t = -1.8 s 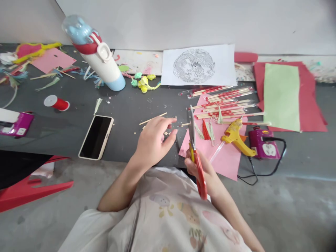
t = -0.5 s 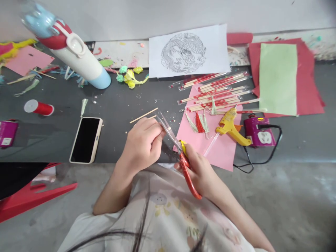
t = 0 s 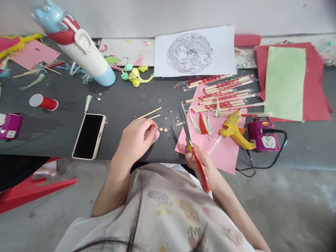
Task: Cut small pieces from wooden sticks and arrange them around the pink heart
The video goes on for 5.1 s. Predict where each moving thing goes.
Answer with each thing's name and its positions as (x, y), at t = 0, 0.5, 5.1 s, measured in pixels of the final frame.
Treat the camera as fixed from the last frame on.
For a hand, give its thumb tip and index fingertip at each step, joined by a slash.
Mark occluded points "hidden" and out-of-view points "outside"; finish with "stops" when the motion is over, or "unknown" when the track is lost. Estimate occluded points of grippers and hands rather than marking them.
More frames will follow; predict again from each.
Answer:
scissors with red and yellow handles: (190, 143) (192, 138) (182, 138)
left hand: (155, 128)/(156, 132) (148, 135)/(149, 133) (133, 124)/(137, 122)
right hand: (184, 152)/(190, 158) (190, 147)/(183, 151) (180, 146)/(176, 151)

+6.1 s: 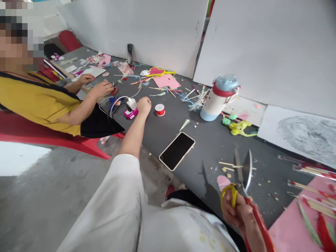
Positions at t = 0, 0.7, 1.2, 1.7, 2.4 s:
scissors with red and yellow handles: (243, 191) (243, 185) (257, 202) (276, 218) (304, 243)
short wooden stick piece: hidden hidden hidden (280, 196) (296, 208)
left hand: (151, 102)/(150, 101) (150, 95)/(146, 94) (155, 109)/(153, 108) (274, 200)/(270, 193) (282, 207)/(279, 216)
right hand: (244, 200)/(228, 204) (241, 190)/(227, 195) (260, 209)/(239, 214) unknown

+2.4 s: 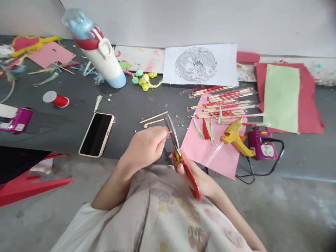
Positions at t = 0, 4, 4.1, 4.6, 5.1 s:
scissors with red and yellow handles: (177, 150) (185, 130) (186, 130) (185, 137) (186, 136)
short wooden stick piece: (170, 132) hidden (176, 110) (178, 114) (180, 117)
left hand: (162, 136)/(163, 144) (181, 115)/(179, 117) (173, 115)/(170, 113) (170, 122)/(173, 128) (177, 119)/(176, 129)
right hand: (175, 165)/(174, 163) (176, 140)/(178, 142) (176, 144)/(183, 144) (177, 153)/(183, 148) (188, 154)/(176, 146)

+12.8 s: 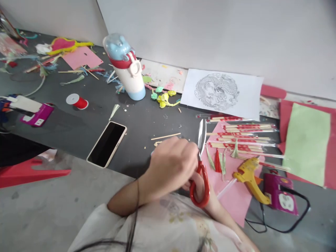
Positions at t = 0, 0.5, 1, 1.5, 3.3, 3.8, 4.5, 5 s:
scissors with red and yellow handles: hidden (228, 160) (230, 159) (235, 160) (213, 188) (207, 195) (218, 185) (229, 191)
left hand: (190, 153)/(190, 156) (181, 106)/(184, 106) (185, 102)/(185, 104) (183, 104)/(183, 105) unknown

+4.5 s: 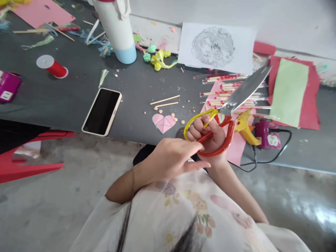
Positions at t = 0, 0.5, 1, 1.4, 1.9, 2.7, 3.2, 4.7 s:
scissors with red and yellow handles: (226, 112) (240, 104) (233, 110) (236, 113) (219, 115) (224, 105) (211, 107) (197, 131)
short wooden stick piece: (182, 70) (182, 70) (182, 70) (182, 70) (185, 67) (190, 62) (203, 65) (186, 106)
left hand: (210, 167)/(199, 155) (215, 163)/(207, 169) (230, 166)/(219, 166) (194, 118)/(190, 124) (185, 69)/(180, 68) (188, 65)/(183, 69) (196, 68)/(193, 67) (178, 110)/(178, 109)
right hand: (207, 119)/(208, 126) (225, 116)/(215, 122) (225, 112)/(210, 120) (210, 124)/(217, 126) (204, 128)/(210, 129) (210, 119)/(216, 121) (204, 124)/(211, 120) (190, 149)/(199, 145)

